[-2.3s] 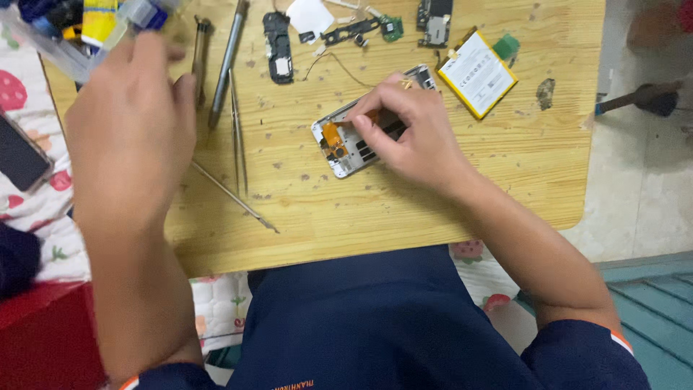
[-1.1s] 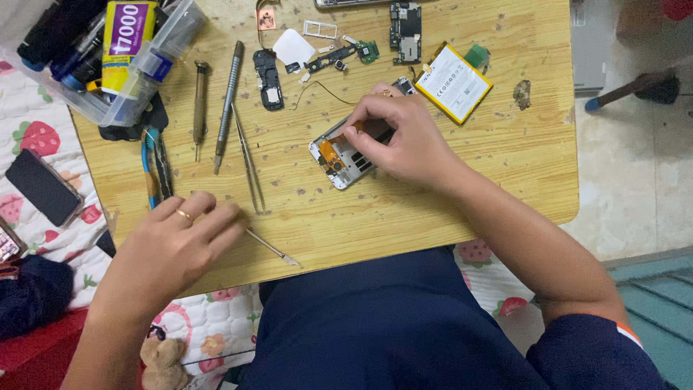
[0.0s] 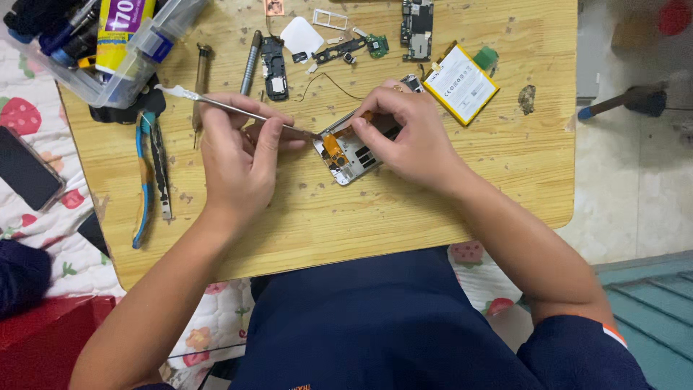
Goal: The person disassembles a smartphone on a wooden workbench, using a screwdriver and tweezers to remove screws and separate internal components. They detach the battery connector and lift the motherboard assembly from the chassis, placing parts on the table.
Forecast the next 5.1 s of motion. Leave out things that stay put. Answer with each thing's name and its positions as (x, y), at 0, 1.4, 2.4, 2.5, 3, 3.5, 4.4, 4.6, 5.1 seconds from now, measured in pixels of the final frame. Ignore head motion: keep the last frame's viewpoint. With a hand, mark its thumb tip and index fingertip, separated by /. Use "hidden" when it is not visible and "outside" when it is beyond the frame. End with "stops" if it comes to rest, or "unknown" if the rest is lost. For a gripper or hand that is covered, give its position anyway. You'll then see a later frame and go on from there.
thin metal pry tool with hooked blade: (240, 110) (243, 121) (248, 128) (242, 126) (249, 132) (249, 138) (241, 132) (247, 146) (254, 155)
left hand: (272, 116)/(252, 108) (283, 123)/(263, 121) (295, 125)/(275, 130) (290, 123)/(270, 129) (291, 130)/(275, 133) (292, 130)/(279, 138) (291, 131)/(272, 136) (300, 143)/(282, 150) (303, 143)/(281, 159)
right hand: (353, 123)/(353, 127) (354, 118)/(355, 126) (356, 117)/(354, 127) (355, 118)/(354, 128) (354, 119)/(352, 127) (356, 119)/(354, 130) (358, 128)/(363, 127) (340, 135)/(339, 119) (346, 128)/(350, 133)

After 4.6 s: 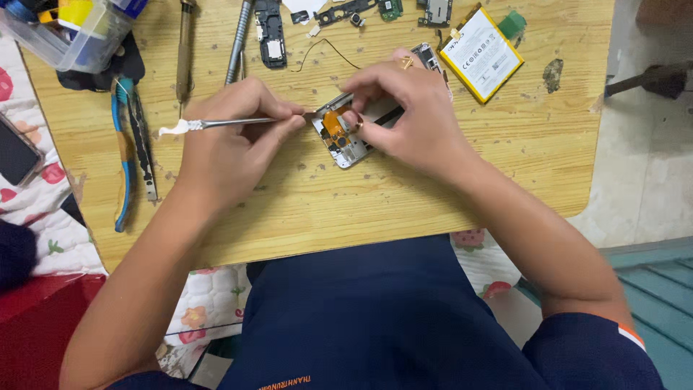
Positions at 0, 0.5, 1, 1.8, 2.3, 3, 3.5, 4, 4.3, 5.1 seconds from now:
thin metal pry tool with hooked blade: (239, 121) (247, 132) (250, 131) (243, 128) (243, 121) (248, 126) (250, 133) (253, 142) (246, 133) (245, 123)
left hand: (300, 119)/(280, 127) (303, 119)/(278, 137) (305, 118)/(280, 137) (302, 119)/(279, 132) (307, 115)/(283, 128) (306, 118)/(277, 134) (308, 119)/(278, 139) (306, 118)/(291, 145) (307, 118)/(292, 137) (309, 113)/(293, 129)
right hand: (345, 111)/(344, 93) (352, 104)/(356, 109) stops

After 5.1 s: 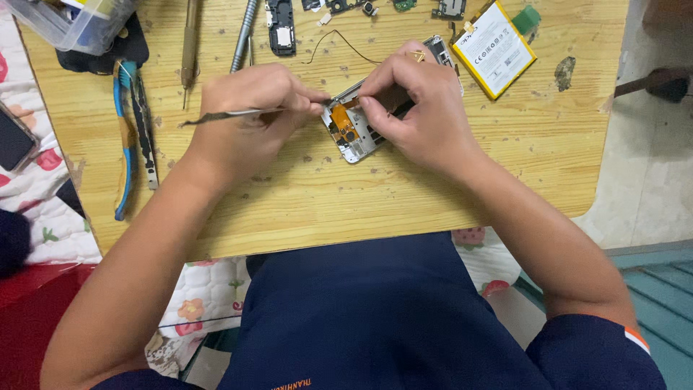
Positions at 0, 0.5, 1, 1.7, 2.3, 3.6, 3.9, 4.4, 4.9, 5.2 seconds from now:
thin metal pry tool with hooked blade: (254, 112) (251, 106) (246, 93) (250, 89) (248, 104) (245, 60) (246, 58) (244, 66) (241, 68) (236, 69)
left hand: (320, 103)/(303, 119) (317, 104)/(290, 115) (316, 104)/(293, 103) (317, 104)/(289, 103) (317, 113)/(296, 118) (318, 96)/(293, 90) stops
right hand: (364, 94)/(368, 102) (365, 96)/(368, 102) (366, 95)/(373, 103) (348, 99)/(363, 103) (351, 99)/(379, 111) (354, 101)/(376, 109) stops

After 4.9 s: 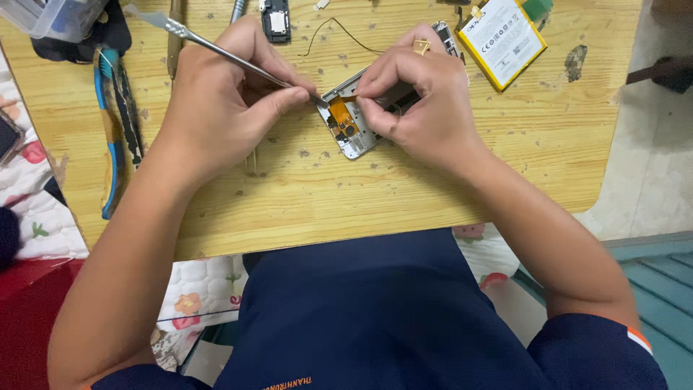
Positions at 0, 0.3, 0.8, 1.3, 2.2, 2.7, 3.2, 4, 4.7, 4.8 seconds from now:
thin metal pry tool with hooked blade: (232, 58) (227, 60) (230, 83) (236, 98) (235, 102) (220, 67) (263, 40) (287, 34) (263, 36) (261, 34)
left hand: (312, 92)/(285, 83) (310, 92)/(286, 87) (309, 106)/(283, 98) (311, 111)/(282, 102) (310, 111)/(282, 104) (302, 83)/(279, 76) (314, 75)/(285, 55) (323, 79)/(304, 61) (320, 86)/(296, 72) (317, 84)/(295, 73)
right hand: (358, 91)/(377, 103) (358, 90)/(377, 101) (359, 92)/(377, 101) (359, 93)/(379, 102) (359, 89)/(378, 100) (353, 92)/(361, 92) (357, 92)/(372, 102) (366, 93)/(377, 104) stops

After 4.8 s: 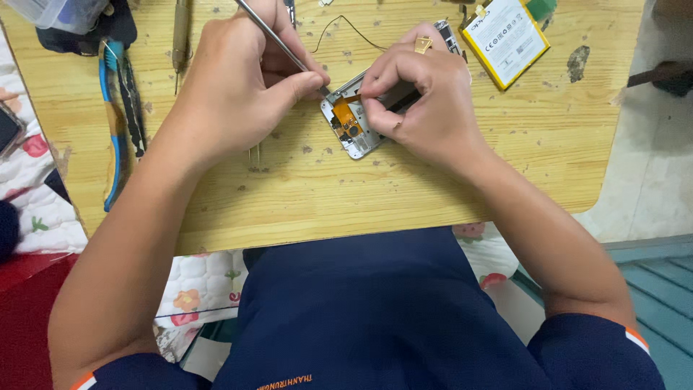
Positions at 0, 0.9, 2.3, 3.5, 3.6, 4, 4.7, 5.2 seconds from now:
thin metal pry tool with hooked blade: (267, 29) (261, 17) (263, 23) stops

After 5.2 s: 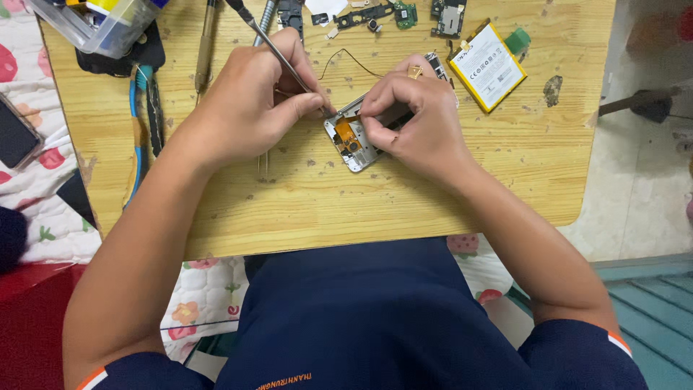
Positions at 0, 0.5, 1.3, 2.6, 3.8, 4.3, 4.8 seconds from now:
thin metal pry tool with hooked blade: (277, 53) (277, 54) (276, 57) (272, 60) (280, 60) (283, 66) (277, 62)

